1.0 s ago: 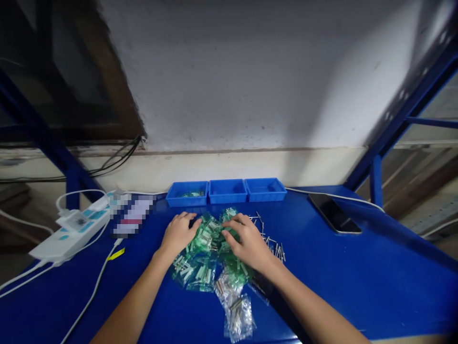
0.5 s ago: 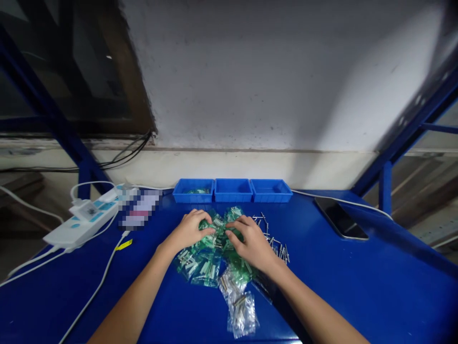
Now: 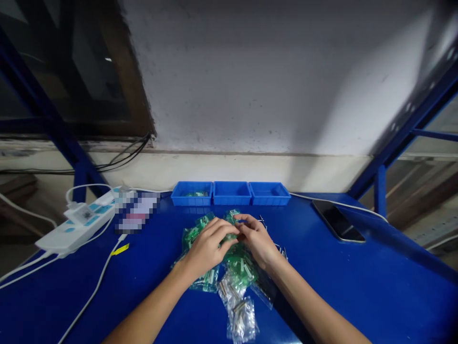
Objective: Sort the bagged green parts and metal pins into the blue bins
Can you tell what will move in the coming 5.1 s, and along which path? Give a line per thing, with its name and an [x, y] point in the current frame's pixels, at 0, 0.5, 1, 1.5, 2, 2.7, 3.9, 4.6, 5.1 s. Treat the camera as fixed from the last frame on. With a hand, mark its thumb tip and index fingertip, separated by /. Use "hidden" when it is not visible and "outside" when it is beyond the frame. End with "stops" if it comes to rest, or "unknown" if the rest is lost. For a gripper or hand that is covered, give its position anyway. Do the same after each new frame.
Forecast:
small green bags of parts: [237, 230] [231, 229] [232, 223] [227, 219] [213, 214] [225, 222] [229, 220] [199, 190] [200, 192]
left hand: [234, 239]/[237, 236] [221, 216]/[230, 231] [225, 229]/[231, 226] [219, 216]/[226, 223] [210, 211]/[209, 213] [220, 225]/[224, 213] [221, 217]/[227, 223] [201, 196]/[196, 184] [213, 227]/[215, 220]
right hand: [234, 221]/[235, 218] [239, 225]/[234, 223] [237, 219]/[235, 233] [238, 224]/[232, 221] [243, 219]/[242, 228] [232, 223]/[235, 219] [238, 222]/[234, 218] [249, 228]/[241, 210] [236, 224]/[234, 217]

